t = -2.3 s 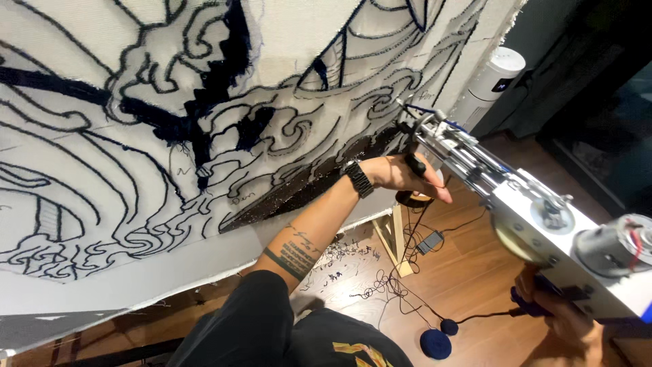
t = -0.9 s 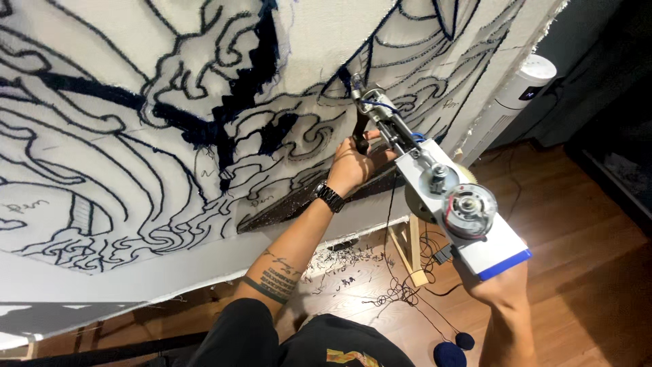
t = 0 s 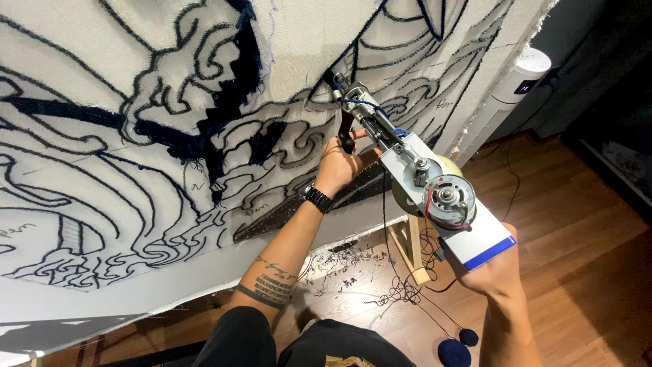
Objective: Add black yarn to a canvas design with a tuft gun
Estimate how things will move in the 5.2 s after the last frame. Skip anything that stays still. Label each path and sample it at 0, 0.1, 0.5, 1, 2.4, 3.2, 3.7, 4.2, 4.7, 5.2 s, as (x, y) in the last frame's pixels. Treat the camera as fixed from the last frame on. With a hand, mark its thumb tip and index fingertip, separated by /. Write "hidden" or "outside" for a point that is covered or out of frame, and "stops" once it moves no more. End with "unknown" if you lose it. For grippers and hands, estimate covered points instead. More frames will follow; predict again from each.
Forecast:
white and blue tufting gun: (423, 181) (420, 179) (406, 158) (403, 155) (499, 210) (445, 199) (437, 193) (430, 183) (406, 158) (403, 152)
left hand: (364, 153)/(363, 149) (368, 152)/(366, 147) (365, 139)/(354, 129) (358, 126)/(351, 121) (422, 195)/(432, 196) (375, 159)/(394, 158) (382, 151)/(393, 149) (363, 131)/(362, 143) (379, 138)/(370, 133) (369, 136)/(367, 124)
right hand: (440, 244)/(469, 252) (439, 243)/(466, 247) (429, 230)/(453, 231) (433, 222)/(453, 225) (512, 280)/(502, 254) (472, 274)/(492, 280) (467, 265)/(484, 270) (456, 252)/(477, 264) (428, 232)/(452, 236) (429, 232)/(450, 232)

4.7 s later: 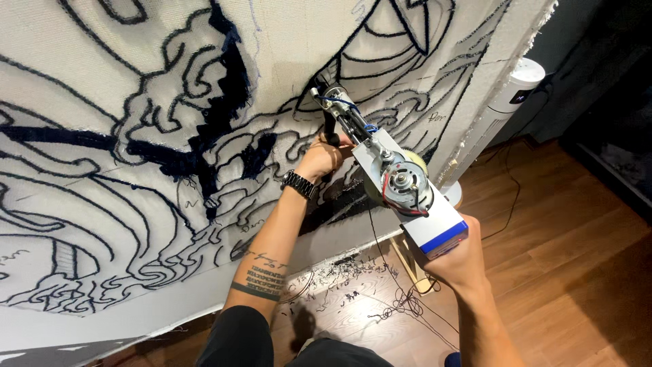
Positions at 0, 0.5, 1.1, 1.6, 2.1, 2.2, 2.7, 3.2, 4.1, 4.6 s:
white and blue tufting gun: (389, 168) (386, 162) (399, 161) (473, 197) (483, 207) (489, 214) (476, 201) (471, 196) (432, 194) (415, 192)
left hand: (364, 149)/(355, 146) (354, 148)/(352, 136) (354, 149)/(351, 136) (381, 174)/(393, 165) (405, 197)/(406, 203) (409, 206)/(412, 210) (397, 193)/(400, 196) (388, 193)/(389, 197) (377, 164)/(346, 174) (371, 165)/(347, 178)
right hand: (412, 240)/(435, 242) (412, 239)/(433, 238) (409, 223)/(424, 222) (480, 258)/(475, 262) (498, 278)/(491, 248) (503, 283)/(496, 255) (494, 269)/(479, 236) (486, 264)/(469, 229) (449, 258)/(450, 236) (437, 268)/(463, 279)

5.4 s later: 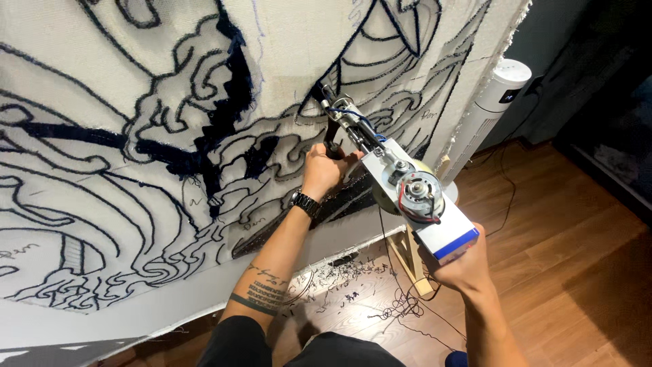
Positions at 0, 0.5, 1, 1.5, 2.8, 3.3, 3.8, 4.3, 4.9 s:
white and blue tufting gun: (399, 177) (386, 163) (384, 162) (385, 157) (456, 199) (416, 195) (410, 194) (404, 187) (391, 160)
left hand: (352, 156)/(342, 163) (342, 139)/(327, 157) (334, 136)/(320, 152) (331, 130)/(322, 147) (400, 173)/(387, 176) (356, 159)/(367, 158) (370, 165)/(360, 170) (370, 164)/(361, 170) (355, 143)/(346, 152)
right hand: (416, 249)/(439, 250) (409, 234)/(428, 232) (412, 229)/(433, 228) (411, 228)/(433, 229) (459, 262)/(458, 260) (440, 266)/(459, 272) (442, 266)/(471, 272) (431, 259)/(460, 263) (409, 231)/(436, 235)

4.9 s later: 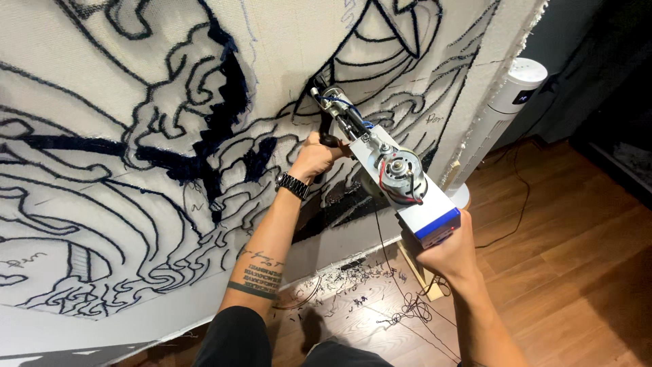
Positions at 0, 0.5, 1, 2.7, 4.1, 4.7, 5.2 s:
white and blue tufting gun: (385, 163) (381, 163) (382, 162) (472, 204) (406, 187) (389, 168) (390, 160)
left hand: (351, 146)/(342, 155) (347, 142)/(335, 156) (343, 141)/(329, 154) (398, 199)/(403, 203) (374, 164)/(369, 156) (359, 155)/(351, 152) (348, 150)/(336, 155)
right hand: (403, 235)/(431, 238) (402, 231)/(430, 235) (404, 230)/(426, 231) (493, 270)/(483, 241) (428, 262)/(456, 267) (405, 238)/(441, 249) (401, 227)/(411, 217)

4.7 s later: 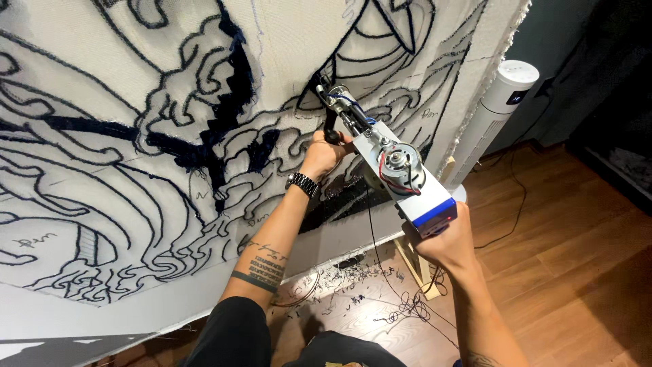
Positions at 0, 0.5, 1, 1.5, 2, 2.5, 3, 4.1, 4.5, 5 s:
white and blue tufting gun: (387, 158) (388, 150) (382, 150) (383, 148) (449, 176) (460, 185) (454, 182) (398, 171) (382, 153) (382, 150)
left hand: (359, 147)/(352, 144) (349, 141)/(337, 146) (338, 137)/(335, 142) (351, 131)/(344, 130) (385, 156)/(384, 154) (387, 178)/(386, 186) (387, 179)/(396, 174) (360, 149)/(347, 151) (344, 136)/(332, 146) (332, 127)/(327, 138)
right hand: (401, 221)/(434, 232) (397, 211)/(407, 202) (398, 212)/(419, 218) (404, 218)/(421, 217) (460, 238)/(462, 228) (468, 253)/(465, 234) (464, 250)/(457, 229) (417, 241)/(443, 242) (401, 217)/(431, 226) (401, 211)/(431, 218)

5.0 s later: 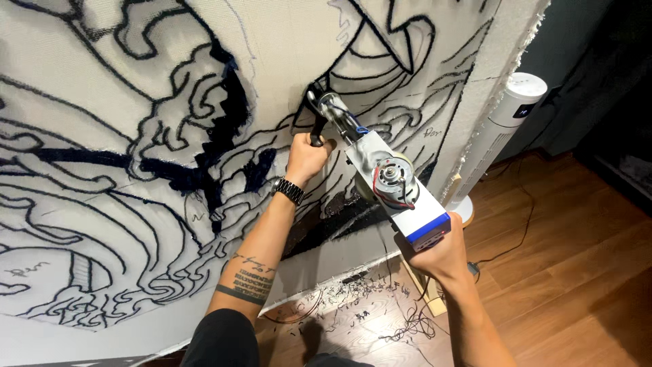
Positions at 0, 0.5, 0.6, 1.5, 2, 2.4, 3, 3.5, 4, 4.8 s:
white and blue tufting gun: (379, 169) (383, 166) (386, 168) (445, 213) (411, 209) (406, 207) (403, 201) (384, 172) (386, 171) (451, 194)
left hand: (327, 145)/(323, 158) (325, 140)/(323, 151) (331, 145)/(333, 145) (398, 201)/(392, 209) (355, 166)/(350, 163) (349, 163)/(346, 161) (349, 164)/(349, 162) (351, 151)/(350, 150) (350, 151)/(351, 148) (392, 179)/(391, 179)
right hand: (399, 234)/(431, 241) (389, 231)/(409, 235) (391, 231)/(409, 234) (458, 283)/(466, 287) (429, 285)/(455, 291) (427, 282)/(457, 290) (420, 273)/(457, 281) (413, 243)/(437, 249) (413, 241)/(436, 246) (465, 266)/(472, 272)

